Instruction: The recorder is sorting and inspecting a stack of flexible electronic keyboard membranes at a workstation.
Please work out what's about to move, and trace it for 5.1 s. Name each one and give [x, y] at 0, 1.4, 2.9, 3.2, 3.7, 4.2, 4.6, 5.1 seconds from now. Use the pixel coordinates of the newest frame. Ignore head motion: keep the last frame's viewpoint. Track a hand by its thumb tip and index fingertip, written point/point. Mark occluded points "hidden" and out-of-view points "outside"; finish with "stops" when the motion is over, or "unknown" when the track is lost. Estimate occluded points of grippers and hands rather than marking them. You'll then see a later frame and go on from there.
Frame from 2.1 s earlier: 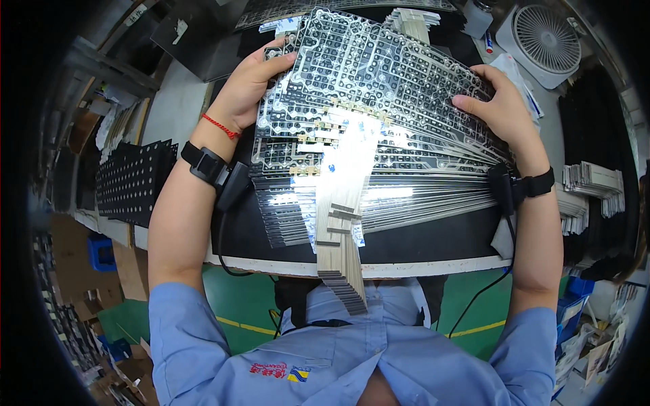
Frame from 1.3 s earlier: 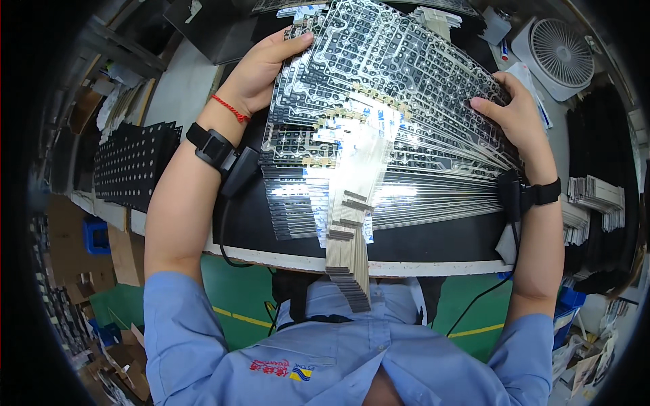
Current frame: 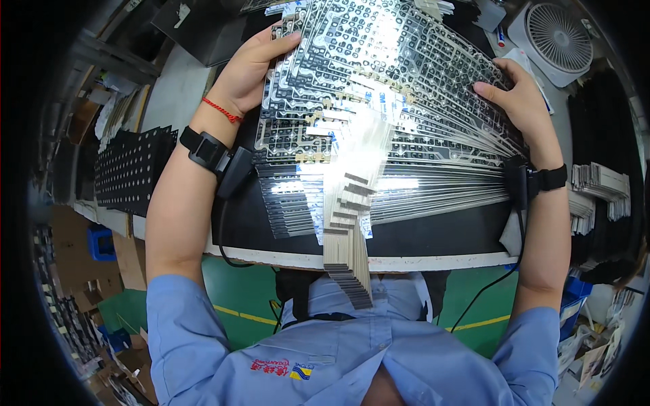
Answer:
bunch of clear keyboard membranes: [391, 69] [397, 61] outside stops
bunch of clear keyboard membranes: hidden hidden [372, 121] [370, 111] [384, 83] [388, 83] stops
left hand: [295, 36]/[316, 26] [330, 69]/[330, 32] [247, 13]/[239, 14] [236, 11]/[261, 2] [306, 42]/[325, 20] [303, 41]/[325, 26] [307, 43]/[326, 29] [308, 48]/[324, 30]
right hand: [474, 86]/[486, 66] [469, 87]/[483, 59] [447, 117]/[454, 86] [453, 110]/[463, 81] [466, 97]/[472, 73] [462, 102]/[470, 75] [466, 101]/[474, 78] [465, 97]/[477, 71]

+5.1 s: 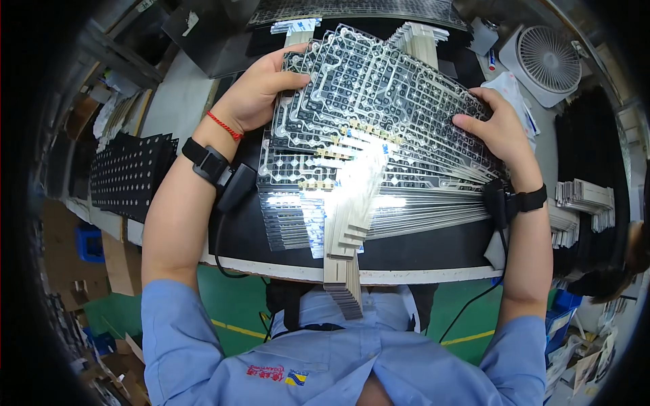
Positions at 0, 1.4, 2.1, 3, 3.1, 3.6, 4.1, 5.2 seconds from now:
bunch of clear keyboard membranes: [384, 104] [382, 99] [381, 101] [386, 97] [386, 96] [388, 94] [390, 92] [390, 78]
left hand: [311, 70]/[326, 51] [302, 71]/[320, 50] [300, 65]/[319, 50] [298, 61]/[320, 46] [296, 62]/[320, 46] [297, 63]/[318, 44] [307, 63]/[324, 45] [320, 46]/[326, 48]
right hand: [454, 120]/[467, 95] [447, 114]/[463, 96] [451, 113]/[465, 95] [457, 111]/[471, 95] [457, 111]/[472, 95] [462, 109]/[473, 96] [464, 110]/[474, 95] [445, 110]/[465, 73]

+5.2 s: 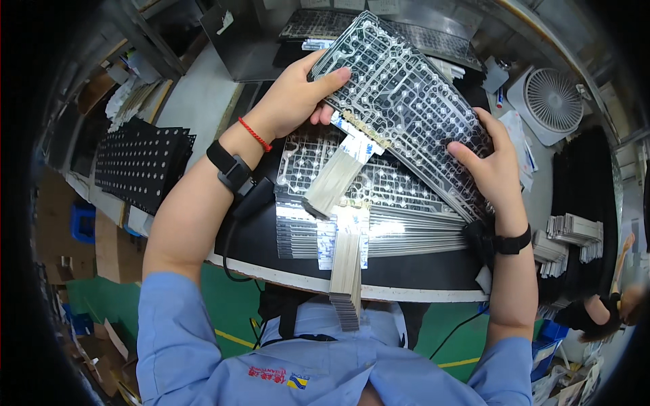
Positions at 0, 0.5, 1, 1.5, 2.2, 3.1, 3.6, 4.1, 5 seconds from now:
bunch of clear keyboard membranes: [404, 107] [384, 37] [385, 38] [385, 38] [385, 38] [385, 38] [385, 38] hidden hidden
bunch of clear keyboard membranes: hidden [383, 167] [383, 167] [383, 155] [400, 136] [400, 135] [401, 136] [399, 135] [395, 139]
left hand: [352, 72]/[353, 73] [279, 25]/[289, 31] [285, 33]/[294, 32] [292, 36]/[327, 39] [336, 86]/[357, 75] [339, 82]/[356, 69] [340, 89]/[354, 72] stops
right hand: [454, 144]/[476, 111] [472, 137]/[490, 108] [438, 170]/[446, 143] [449, 161]/[460, 141] [458, 152]/[465, 136] [459, 147]/[467, 134] [455, 148]/[470, 129] [452, 150]/[469, 132] [442, 153]/[463, 126]

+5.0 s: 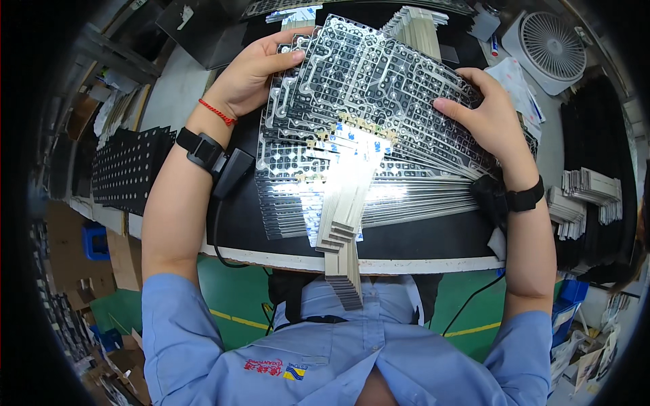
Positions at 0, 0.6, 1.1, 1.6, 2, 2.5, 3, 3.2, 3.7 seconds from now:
right hand: [436, 106]/[457, 76] [438, 105]/[457, 79] [442, 102]/[459, 77] [444, 101]/[461, 82] [450, 99]/[465, 82] stops

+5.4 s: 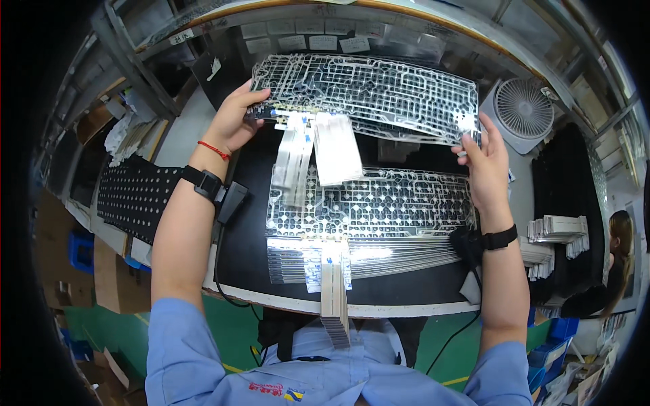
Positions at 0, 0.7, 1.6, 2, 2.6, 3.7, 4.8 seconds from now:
bunch of clear keyboard membranes: [366, 96] [355, 71] [356, 71] [356, 71] [356, 71] [356, 71] hidden
bunch of clear keyboard membranes: [371, 203] [371, 203] [371, 203] [357, 205] [374, 162] [371, 169] [375, 171]
left hand: [268, 90]/[278, 78] [276, 88]/[261, 77] [271, 73]/[277, 82] [287, 88]/[295, 95] [289, 99]/[317, 112] [315, 129]/[330, 115] [321, 141]/[334, 126]
right hand: [465, 134]/[474, 115] [437, 88]/[457, 80] [414, 185]/[417, 166] [414, 197]/[417, 174] [436, 170]/[444, 153] [416, 175]/[426, 153] [413, 171]/[423, 150]

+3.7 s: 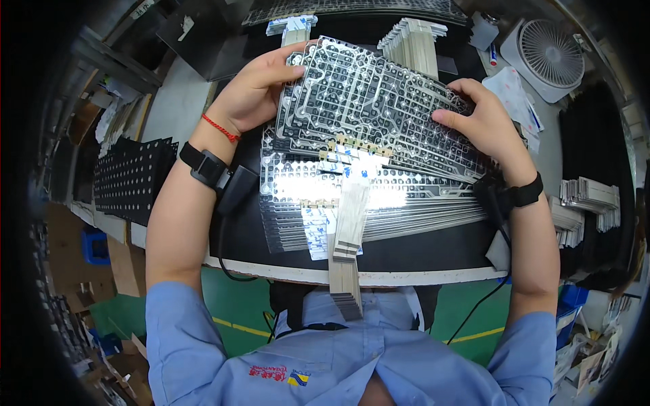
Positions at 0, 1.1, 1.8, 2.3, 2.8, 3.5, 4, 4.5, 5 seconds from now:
left hand: [308, 66]/[327, 50] [318, 80]/[334, 63] [317, 81]/[344, 64] [316, 78]/[344, 60] [305, 64]/[340, 31] [311, 62]/[336, 43] [303, 67]/[332, 39] [308, 61]/[330, 42] [309, 55]/[333, 39]
right hand: [435, 116]/[446, 92] [431, 111]/[442, 87] [433, 106]/[443, 90] [431, 110]/[441, 92] [434, 106]/[451, 89] [430, 102]/[446, 83] [433, 105]/[450, 88] [439, 103]/[455, 89] [440, 99]/[456, 86]

